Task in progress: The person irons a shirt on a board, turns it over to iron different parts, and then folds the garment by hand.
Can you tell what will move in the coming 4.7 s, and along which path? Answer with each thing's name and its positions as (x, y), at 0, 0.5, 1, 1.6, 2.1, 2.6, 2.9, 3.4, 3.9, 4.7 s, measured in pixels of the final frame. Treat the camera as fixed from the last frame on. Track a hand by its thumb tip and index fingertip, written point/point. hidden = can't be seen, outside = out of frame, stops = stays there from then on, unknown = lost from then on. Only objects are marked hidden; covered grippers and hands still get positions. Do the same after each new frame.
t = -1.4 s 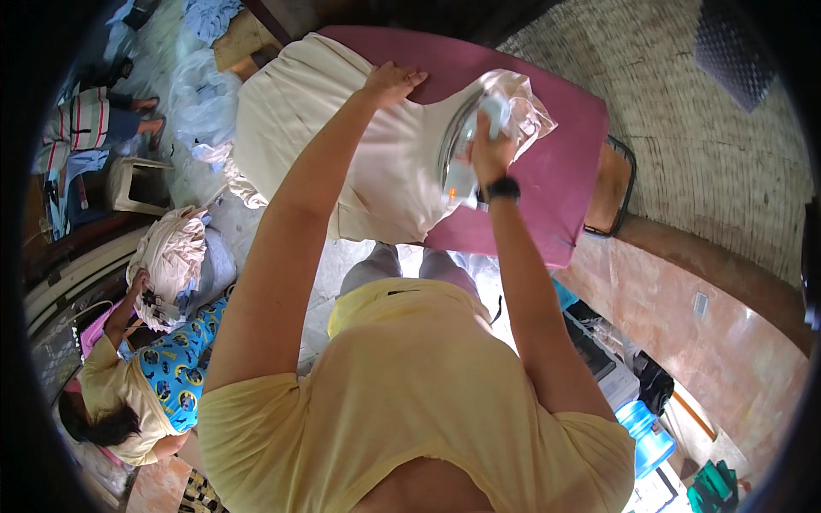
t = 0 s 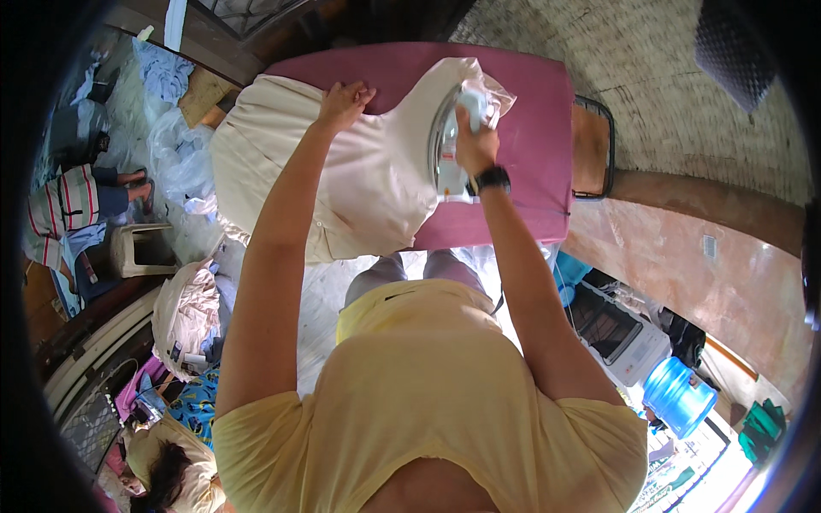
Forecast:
white and light blue clothes iron: (459, 141) (457, 112) (414, 148) (430, 182) (450, 205) (447, 211) (419, 150) (447, 120) (444, 133) (548, 208)
left hand: (373, 94)/(364, 96) (365, 94)/(366, 88) (369, 92)/(368, 88) (362, 94)/(368, 85) (362, 99)/(371, 86) (369, 100)/(378, 85) (366, 97)/(373, 83) (362, 94)/(367, 88) (364, 91)/(361, 87) (355, 121)/(351, 107)
right hand: (457, 110)/(462, 126) (448, 78)/(460, 92) (398, 127)/(419, 137) (415, 169)/(432, 175) (437, 209)/(453, 210) (439, 203)/(454, 210) (410, 135)/(423, 147) (446, 93)/(450, 111) (444, 101)/(449, 114) (548, 188)/(548, 200)

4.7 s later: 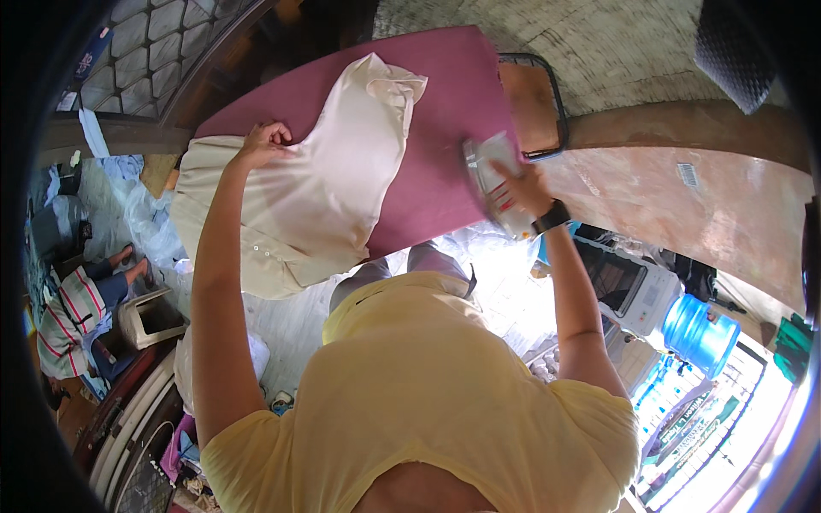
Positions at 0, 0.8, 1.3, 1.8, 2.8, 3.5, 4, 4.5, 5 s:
white and light blue clothes iron: (498, 183) (544, 125) stops
cream shirt: (308, 192) (285, 198) (247, 228) (233, 320) (302, 175) (305, 186) stops
left hand: (291, 150)/(284, 138) (265, 133)/(255, 137) (146, 172)/(145, 166) unknown
right hand: (491, 163)/(499, 175) (457, 142)/(470, 137) (335, 225)/(323, 213) outside (387, 179)/(400, 174) (410, 137)/(419, 143) (428, 132)/(435, 139) (434, 146)/(438, 148) (426, 125)/(423, 120)

